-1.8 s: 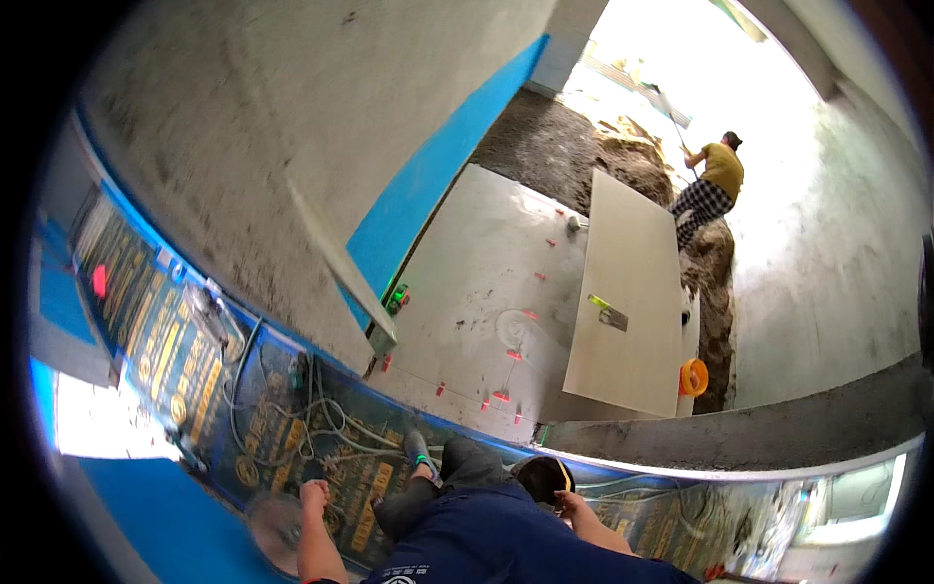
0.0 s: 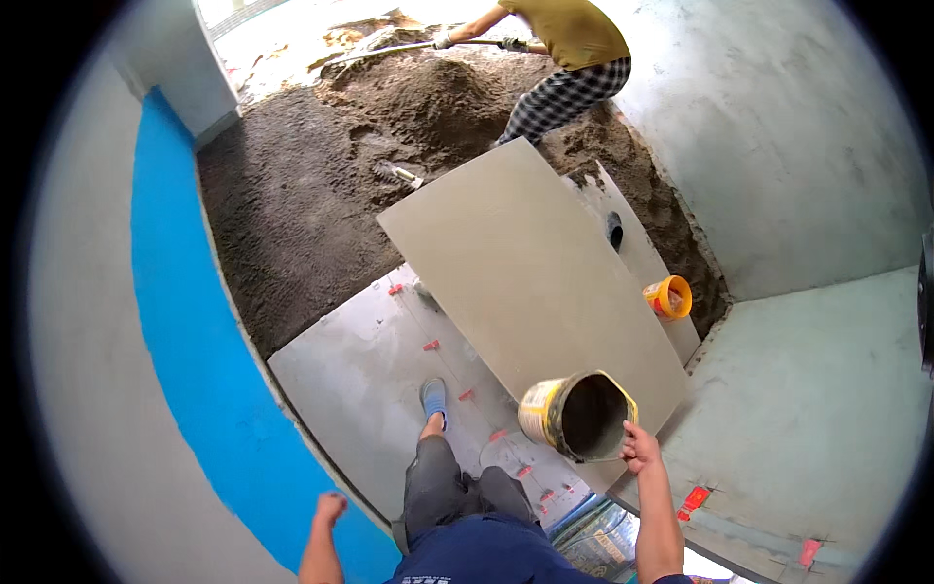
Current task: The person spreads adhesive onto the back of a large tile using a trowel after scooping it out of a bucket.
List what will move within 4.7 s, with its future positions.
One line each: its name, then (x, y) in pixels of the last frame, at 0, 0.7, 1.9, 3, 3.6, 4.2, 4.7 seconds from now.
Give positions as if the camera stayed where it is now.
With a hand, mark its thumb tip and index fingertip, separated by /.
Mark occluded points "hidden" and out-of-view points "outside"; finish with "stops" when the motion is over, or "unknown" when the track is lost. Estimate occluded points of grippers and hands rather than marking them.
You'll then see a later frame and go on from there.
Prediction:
yellow mortar-stained bucket: (578, 416) (564, 302) (534, 298) (563, 330) (560, 332) (570, 332) (576, 338)
green-handled trowel: (588, 418) (588, 418) (569, 414) (605, 354) (578, 347) (587, 341) (618, 392)
left hand: (351, 510)/(351, 513) (290, 502)/(292, 505) (515, 242)/(504, 259) (595, 328)/(579, 312) (588, 326)/(582, 302) (595, 315)/(583, 299) (602, 315)/(591, 304)
right hand: (626, 427)/(633, 437) (590, 301)/(593, 313) (551, 428)/(546, 434) (602, 366)/(607, 361) (572, 364)/(575, 366) (562, 371)/(562, 371) (602, 420)/(599, 423)

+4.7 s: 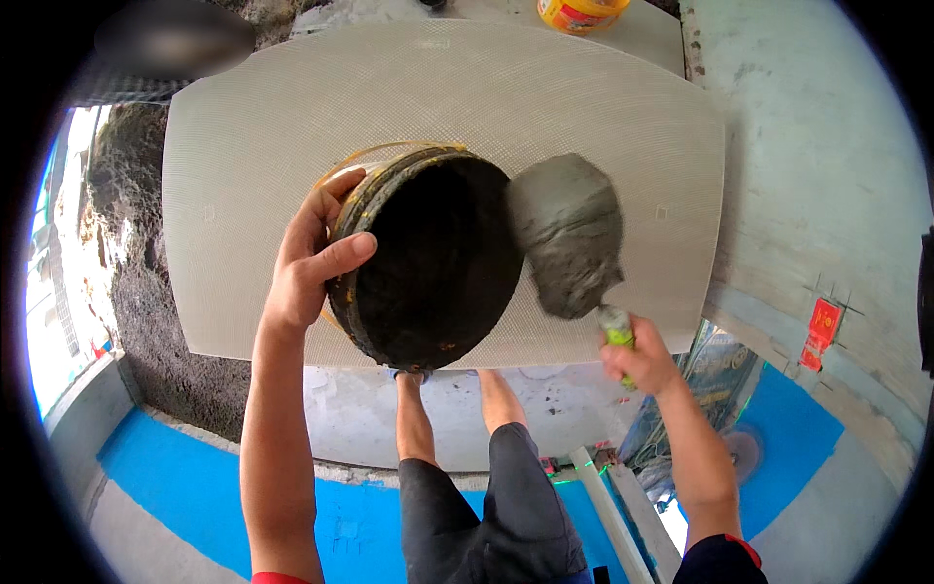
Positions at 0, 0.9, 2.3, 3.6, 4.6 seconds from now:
yellow mortar-stained bucket: (423, 255) (464, 243) (404, 264) (403, 249) (280, 262)
green-handled trowel: (595, 292) (545, 305) (500, 294) (412, 249) (455, 277)
left hand: (365, 240)/(359, 202) (478, 246)/(431, 180) (376, 267)/(346, 241) (383, 224)/(368, 188) (190, 305)/(204, 270)
right hand: (602, 350)/(602, 347) (553, 290)/(575, 264) (498, 327)/(512, 330) (451, 258)/(475, 251) (527, 299)/(547, 307)

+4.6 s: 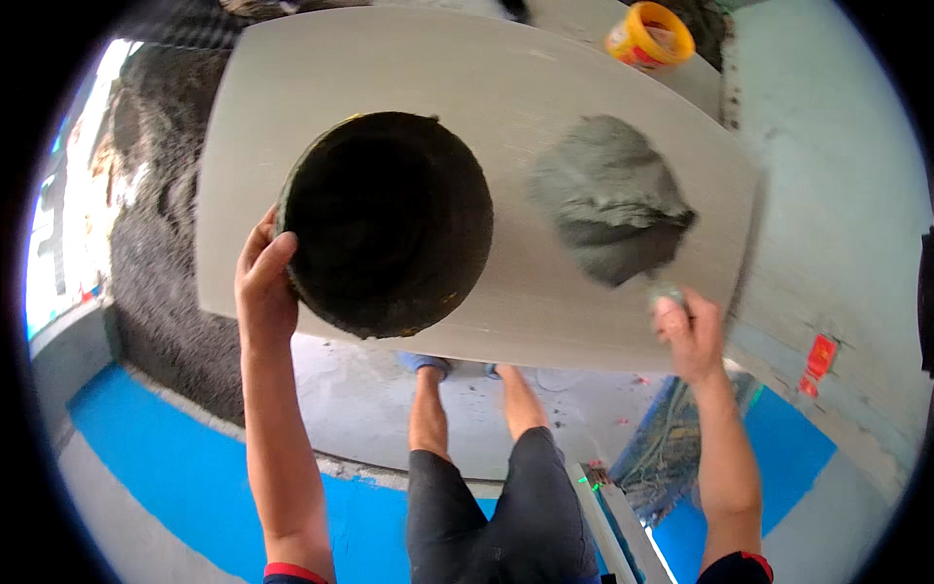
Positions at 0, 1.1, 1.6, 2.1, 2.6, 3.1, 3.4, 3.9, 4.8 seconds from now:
yellow mortar-stained bucket: (387, 223) (339, 226) (318, 260) (348, 249) (330, 219) (329, 218) (334, 219) (322, 221) (344, 241)
green-handled trowel: (647, 270) hidden (404, 266) (393, 304) (604, 253) (487, 238) (365, 184) (386, 245) (379, 247)
left hand: (287, 239)/(298, 206) (357, 191)/(331, 179) (312, 283)/(281, 265) (302, 288)/(280, 274) (244, 211)/(262, 179) (273, 180)/(285, 155) (268, 170)/(290, 142) (269, 177)/(298, 141) (347, 210)/(315, 201)
right hand: (654, 302)/(655, 312) (412, 194)/(408, 175) (426, 290)/(426, 276) (418, 361)/(426, 351) (585, 306)/(596, 285) (503, 322)/(513, 299) (372, 206)/(381, 211) (349, 281)/(347, 252) (412, 282)/(410, 262)

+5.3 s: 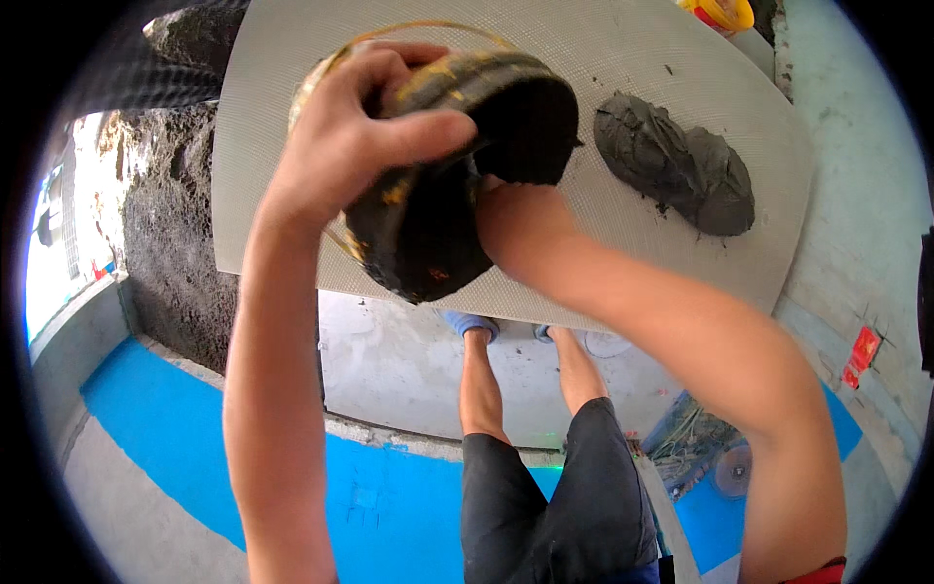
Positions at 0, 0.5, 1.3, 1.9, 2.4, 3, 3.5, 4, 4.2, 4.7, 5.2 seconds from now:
yellow mortar-stained bucket: (438, 164) (436, 172) (451, 176) (403, 145) (372, 134) (396, 116) (382, 184) (414, 179) (435, 165) (378, 144) (390, 139)
green-handled trowel: (474, 175) (468, 207) (459, 255) (537, 265) (667, 168) (450, 58) (468, 231) (442, 270) (500, 242) (732, 253) (686, 217)
left hand: (461, 130)/(406, 113) (494, 191)/(419, 152) (436, 248)/(366, 216) (285, 177)/(287, 156) (250, 154)/(268, 139) (406, 73)/(365, 87) (358, 248)/(309, 226) (372, 240)/(323, 226) (405, 223)/(347, 211) (278, 152)/(272, 166) (365, 90)/(338, 94)
right hand: (504, 210)/(506, 206) (518, 184)/(515, 176) (484, 311)/(487, 300) (594, 350)/(587, 328) (660, 221)/(674, 201) (486, 105)/(482, 90) (475, 275)/(491, 281) (470, 326)/(495, 325) (535, 311)/(553, 312) (727, 340)/(730, 326) (685, 255)/(695, 245)

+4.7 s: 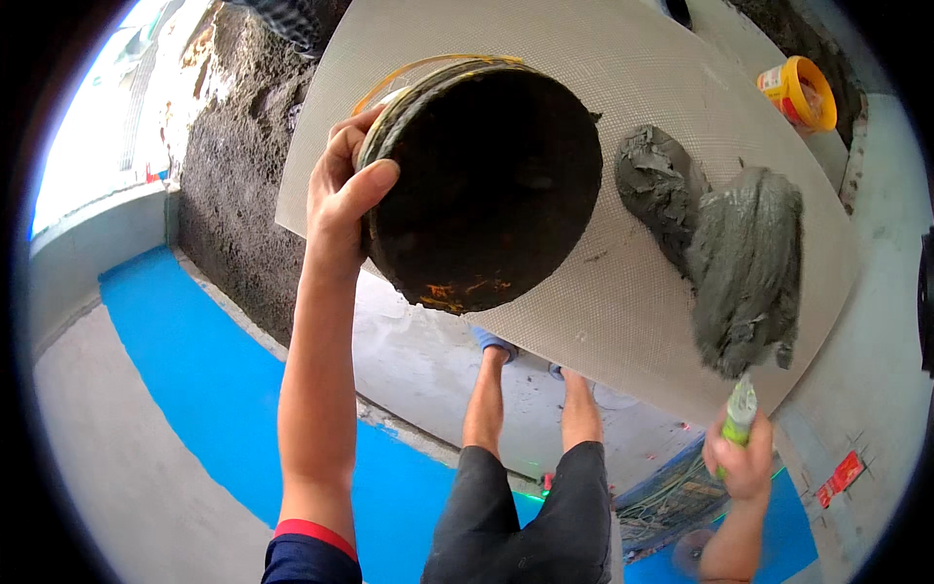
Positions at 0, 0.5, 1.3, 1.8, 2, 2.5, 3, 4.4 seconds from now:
yellow mortar-stained bucket: (477, 184) (489, 183) (465, 200) (486, 192) (460, 194) (369, 202) (376, 216) (428, 225)
green-handled trowel: (744, 358) (720, 308) (590, 237) (547, 348) (610, 347) (727, 291) (708, 319) (443, 194)
left hand: (392, 166)/(378, 168) (482, 140)/(452, 121) (528, 189)/(466, 161) (490, 199)/(452, 161) (366, 198)/(369, 179) (289, 268)/(311, 247) (296, 188)/(310, 182) (393, 179)/(353, 171)
right hand: (714, 431)/(722, 420) (709, 342)/(720, 335) (585, 256)/(613, 247) (594, 344)/(581, 382) (659, 401)/(634, 406) (691, 336)/(705, 325) (647, 382)/(666, 361) (484, 245)/(479, 204)

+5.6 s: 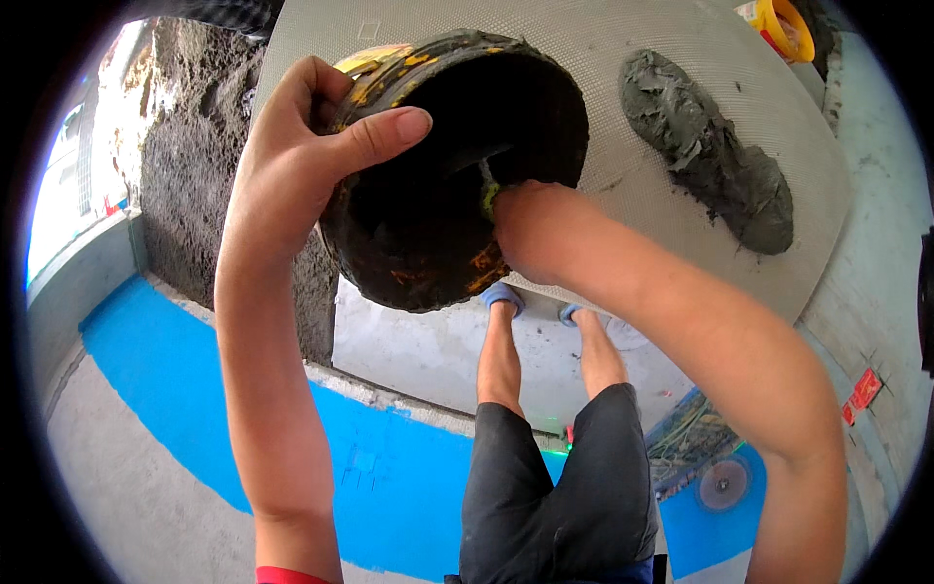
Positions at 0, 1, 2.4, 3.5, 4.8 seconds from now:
yellow mortar-stained bucket: (452, 168) (460, 188) (396, 178) (401, 155) (415, 233)
green-handled trowel: (485, 175) (504, 154) (753, 278) (420, 103) (439, 262)
left hand: (417, 114)/(351, 107) (451, 211)/(366, 193) (281, 214)/(275, 218) (308, 128)/(291, 158) (359, 342)/(318, 315)
right hand: (516, 227)/(523, 218) (515, 210)/(512, 198) (713, 336)/(705, 324) (476, 148)/(474, 127) (443, 293)/(449, 294)

